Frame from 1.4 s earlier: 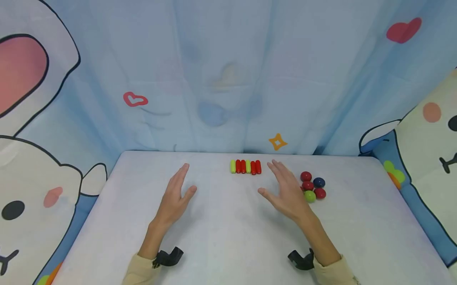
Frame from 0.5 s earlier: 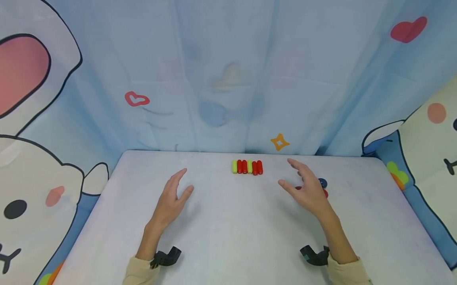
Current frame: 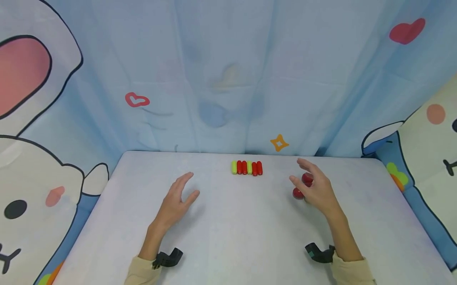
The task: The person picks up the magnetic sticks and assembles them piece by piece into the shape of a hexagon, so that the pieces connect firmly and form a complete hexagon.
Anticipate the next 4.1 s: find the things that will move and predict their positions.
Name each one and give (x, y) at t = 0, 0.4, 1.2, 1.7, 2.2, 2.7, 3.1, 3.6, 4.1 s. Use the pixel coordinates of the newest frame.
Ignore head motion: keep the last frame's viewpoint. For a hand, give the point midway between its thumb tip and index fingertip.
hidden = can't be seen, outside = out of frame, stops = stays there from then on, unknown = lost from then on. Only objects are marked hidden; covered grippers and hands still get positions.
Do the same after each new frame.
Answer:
yellow-green magnetic stick: (234, 167) (234, 167) (234, 167) (234, 167) (234, 167) (234, 166) (232, 166) (225, 166) (225, 169)
left hand: (210, 181) (219, 181) (234, 178) (243, 171) (251, 170) (249, 172) (246, 171) (239, 171) (237, 172)
right hand: (305, 169) (316, 165) (334, 165) (332, 172) (331, 177) (329, 179) (332, 181) (334, 180) (336, 180)

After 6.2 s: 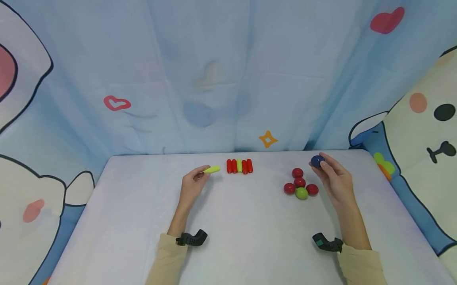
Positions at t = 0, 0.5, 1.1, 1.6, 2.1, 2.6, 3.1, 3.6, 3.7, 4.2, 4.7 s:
yellow-green magnetic stick: (212, 169) (213, 176) (214, 186) (210, 190) (210, 189) (213, 190) (214, 191) (216, 194) (214, 196) (210, 195) (208, 200)
blue magnetic ball: (317, 162) (295, 164) (263, 178) (248, 184) (237, 185) (234, 188) (231, 189) (229, 191) (227, 193) (223, 194) (222, 197)
left hand: (223, 169) (224, 175) (225, 184) (222, 188) (221, 187) (224, 189) (225, 189) (228, 192) stops
right hand: (330, 156) (307, 160) (276, 172) (263, 176) (252, 177) (247, 181) (245, 182) (242, 185) (240, 187) (241, 190) (240, 192)

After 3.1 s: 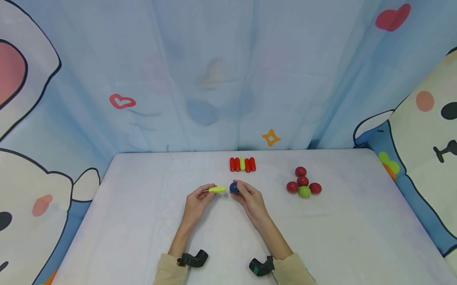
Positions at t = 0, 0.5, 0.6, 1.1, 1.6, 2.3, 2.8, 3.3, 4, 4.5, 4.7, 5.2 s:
yellow-green magnetic stick: (217, 189) (219, 191) (217, 194) (212, 193) (211, 197) (211, 200) (211, 200) (211, 202) (208, 199) stops
blue magnetic ball: (234, 188) (232, 189) (229, 191) (226, 192) (225, 194) (224, 195) (224, 196) (223, 196) (219, 192) (215, 192) stops
left hand: (228, 187) (231, 190) (232, 191) (230, 191) (232, 193) (234, 194) (234, 194) (235, 194) (231, 190) stops
right hand: (248, 180) (244, 184) (243, 186) (244, 188) (242, 190) stops

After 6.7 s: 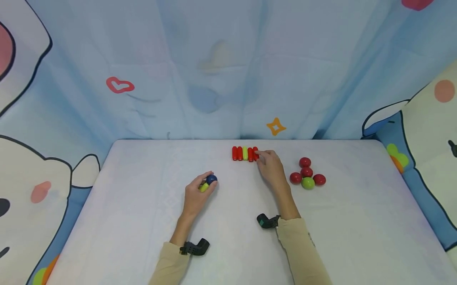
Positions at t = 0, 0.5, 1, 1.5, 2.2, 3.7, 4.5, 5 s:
red magnetic stick: (256, 154) (257, 157) (260, 159) (263, 160) (262, 154) (220, 174) (219, 176) (213, 178)
right hand: (268, 156) (268, 160) (271, 162) (275, 159) (275, 151) (234, 171) (232, 173) (236, 170)

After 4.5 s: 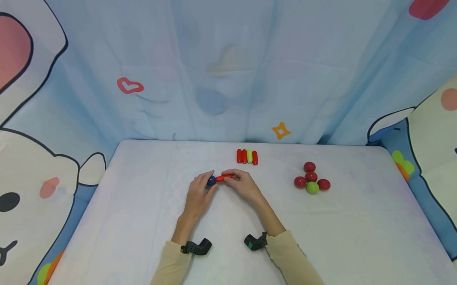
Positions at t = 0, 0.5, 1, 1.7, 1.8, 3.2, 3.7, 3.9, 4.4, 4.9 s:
red magnetic stick: (224, 178) (218, 180) (218, 184) (216, 184) stops
right hand: (236, 175) (241, 172) (248, 168) (253, 165) (254, 165) (314, 172) (321, 178) (322, 179) (322, 184) (319, 188)

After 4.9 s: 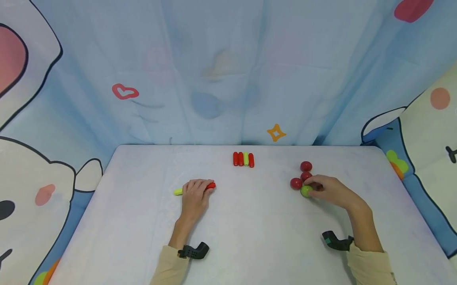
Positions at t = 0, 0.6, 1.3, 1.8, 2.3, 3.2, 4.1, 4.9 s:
green magnetic ball: (306, 191) (306, 194) (293, 180) (287, 175) (275, 177) (243, 181) (224, 183) (224, 184)
right hand: (315, 188) (313, 192) (303, 180) (297, 174) (286, 174) (257, 175) (237, 177) (235, 179)

